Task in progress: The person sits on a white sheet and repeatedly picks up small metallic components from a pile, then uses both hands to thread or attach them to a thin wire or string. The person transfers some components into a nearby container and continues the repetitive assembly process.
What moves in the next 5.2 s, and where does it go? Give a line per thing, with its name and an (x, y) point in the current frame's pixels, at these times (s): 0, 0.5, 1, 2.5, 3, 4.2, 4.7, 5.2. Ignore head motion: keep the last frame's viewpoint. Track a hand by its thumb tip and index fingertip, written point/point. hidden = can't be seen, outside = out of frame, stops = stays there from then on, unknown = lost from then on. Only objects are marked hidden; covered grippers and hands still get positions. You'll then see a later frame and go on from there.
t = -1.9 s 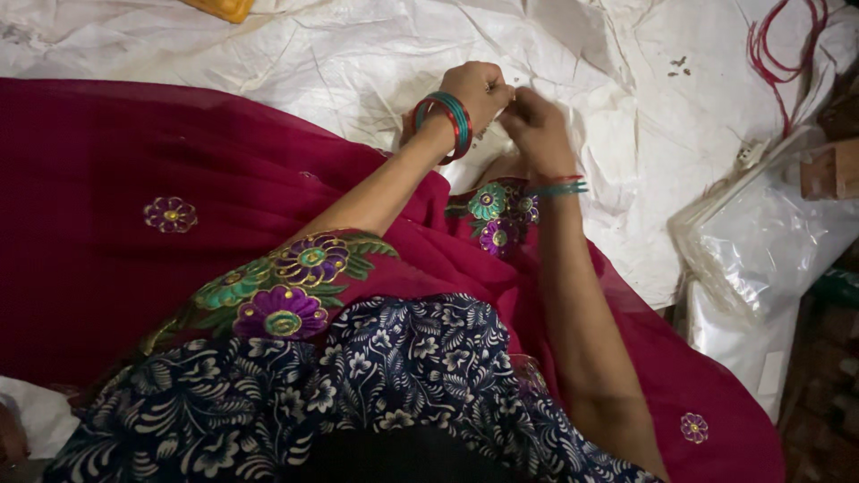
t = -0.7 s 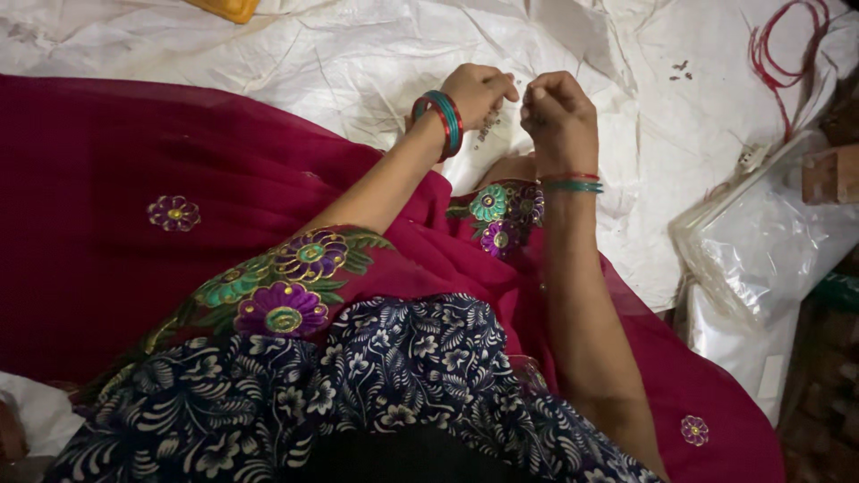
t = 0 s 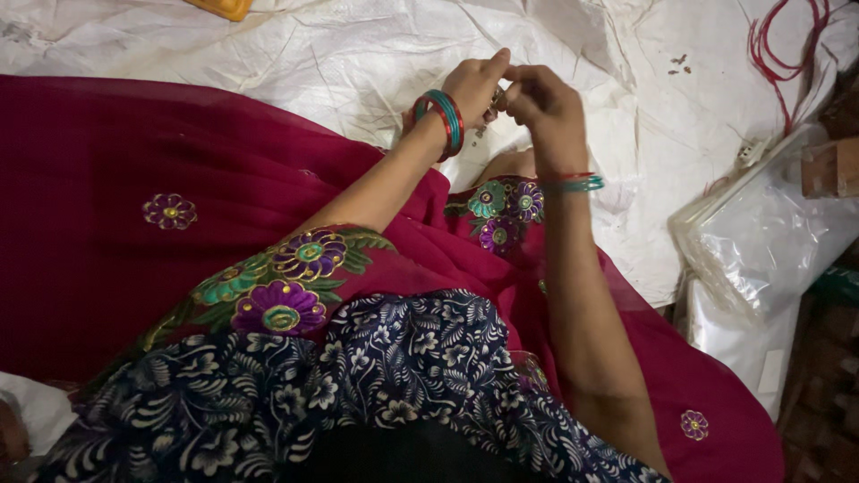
bunch of small silver metal pins: (495, 97) (499, 107) hidden (484, 76) (489, 109) (470, 118) (436, 156) hidden
left hand: (508, 47)/(517, 80) (512, 58)/(513, 98) (526, 82)/(520, 99) (508, 75)/(497, 81) (514, 62)/(513, 88) (487, 88)/(493, 105) (457, 134)/(464, 144) (276, 156)/(294, 152)
right hand: (511, 93)/(505, 78) (510, 93)/(511, 92) (536, 78)/(529, 76) (522, 96)/(518, 79) (539, 83)/(541, 77) unknown

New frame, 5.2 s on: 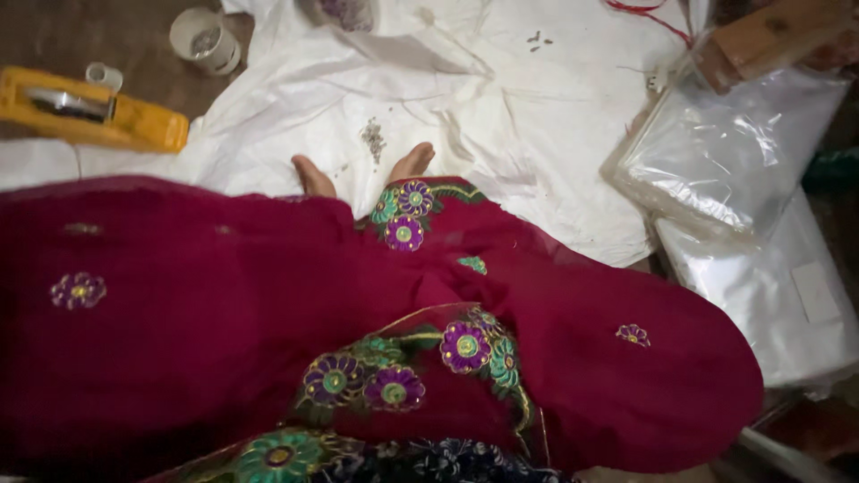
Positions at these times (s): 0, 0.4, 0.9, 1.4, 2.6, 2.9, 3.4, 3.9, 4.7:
bunch of small silver metal pins: hidden hidden hidden hidden (350, 93) (352, 90) (352, 85) (344, 82) (344, 72)
left hand: (59, 165)/(74, 160) (143, 106)/(160, 100) (82, 56)/(108, 46) outside (358, 40)/(369, 90) (362, 47)/(384, 75) (373, 65)/(383, 75) (368, 65)/(362, 87) (375, 68)/(367, 88)
right hand: outside (591, 252)/(559, 206) (438, 261)/(454, 253) (341, 284)/(357, 275) (352, 76)/(355, 75) (364, 41)/(366, 41) (372, 53)/(368, 52) (359, 64)/(359, 74) (373, 66)/(367, 58)

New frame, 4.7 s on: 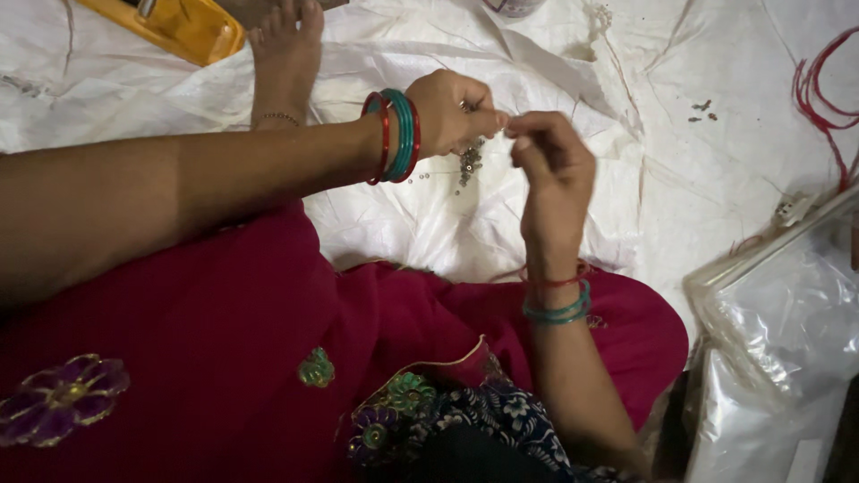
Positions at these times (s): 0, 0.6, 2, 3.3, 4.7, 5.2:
left hand: (506, 123)/(484, 137) (512, 131)/(490, 136) (503, 114)/(484, 119) (492, 100)/(481, 118) (495, 103)/(471, 110) (495, 98)/(474, 106)
right hand: (514, 140)/(512, 129) (522, 140)/(520, 128) (511, 136)/(509, 119) (495, 109)/(497, 113) (498, 126)/(496, 113) (489, 129)/(487, 116)

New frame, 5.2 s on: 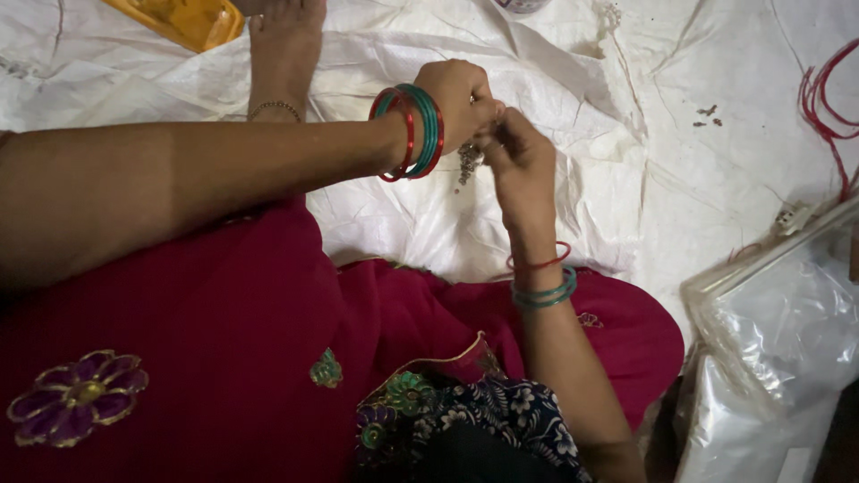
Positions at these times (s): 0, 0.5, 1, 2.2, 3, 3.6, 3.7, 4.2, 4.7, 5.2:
bunch of small silver metal pins: (472, 99) (472, 150) (468, 137) (473, 109) (475, 107) (473, 105) (474, 110) (476, 135) (470, 147) (472, 140)
left hand: (501, 105)/(480, 112) (513, 117)/(487, 142) (490, 86)/(491, 130) (502, 126)/(481, 142) (505, 122)/(486, 136) (501, 119)/(481, 133) (503, 116)/(483, 136) (504, 108)/(513, 124) (512, 90)/(491, 139) (515, 109)/(496, 132)
right hand: (495, 136)/(493, 123) (534, 109)/(497, 120) (469, 134)/(474, 119) (501, 135)/(494, 115) (523, 144)/(511, 126) (509, 127)/(505, 118) (506, 124)/(502, 121) (544, 116)/(549, 110) (484, 129)/(487, 133) (514, 123)/(514, 125)

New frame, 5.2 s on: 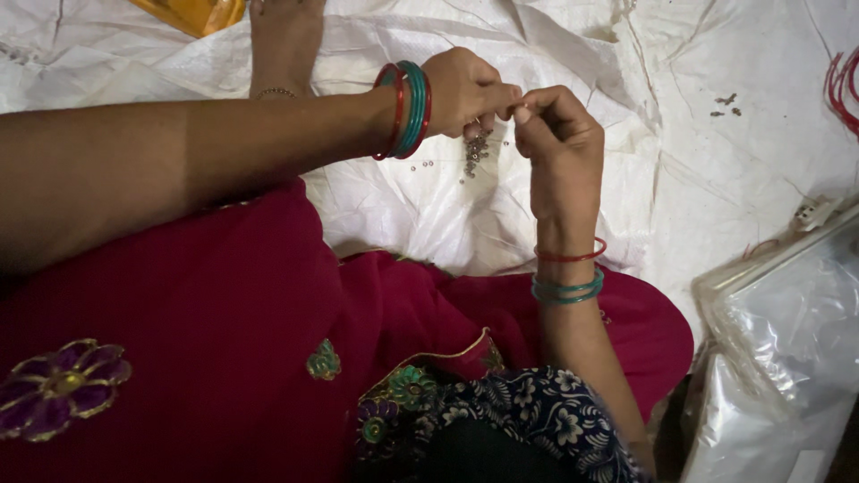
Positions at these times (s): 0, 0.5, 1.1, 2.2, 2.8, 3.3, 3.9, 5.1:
bunch of small silver metal pins: (476, 127) (482, 94) (482, 93) (480, 88) (477, 85) (479, 117) (483, 123) (482, 85)
left hand: (521, 94)/(501, 120) (510, 112)/(492, 124) (510, 111)/(491, 116) (504, 107)/(486, 111) (506, 101)/(487, 107) (511, 87)/(512, 110) (523, 84)/(506, 122) (510, 103)/(492, 117)
right hand: (519, 109)/(519, 111) (502, 116)/(517, 122) (515, 134)/(513, 120) (519, 126)/(513, 114) (526, 122)/(520, 104) (548, 111)/(553, 100) (508, 112)/(512, 110) (509, 120)/(513, 106)

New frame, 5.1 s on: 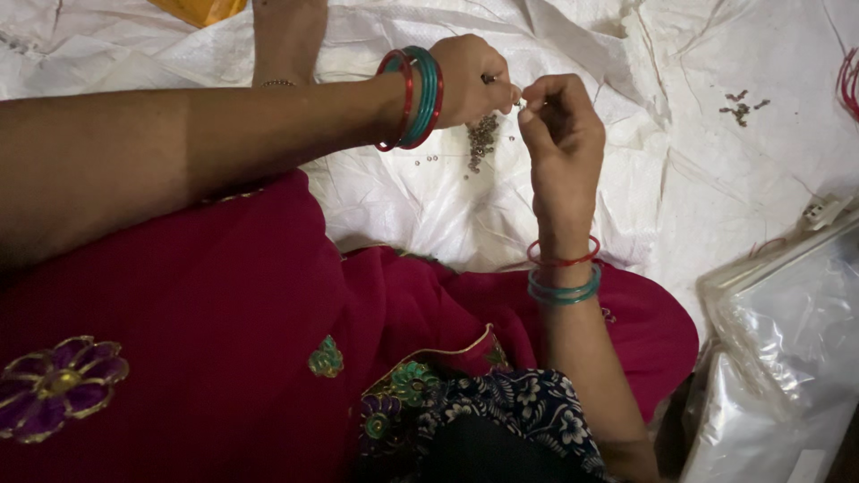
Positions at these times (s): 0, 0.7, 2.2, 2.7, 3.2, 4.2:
bunch of small silver metal pins: (489, 79) (488, 84) (480, 113) (480, 109) (478, 112) (473, 114)
left hand: (517, 98)/(498, 112) (512, 98)/(496, 110) (521, 77)/(498, 110) (519, 70)/(500, 105) (518, 83)/(501, 105) (507, 85)/(484, 107)
right hand: (516, 115)/(520, 100) (512, 128)/(507, 107) (538, 124)/(543, 104) (472, 142)/(482, 125) (542, 90)/(544, 90) (511, 96)/(502, 96)

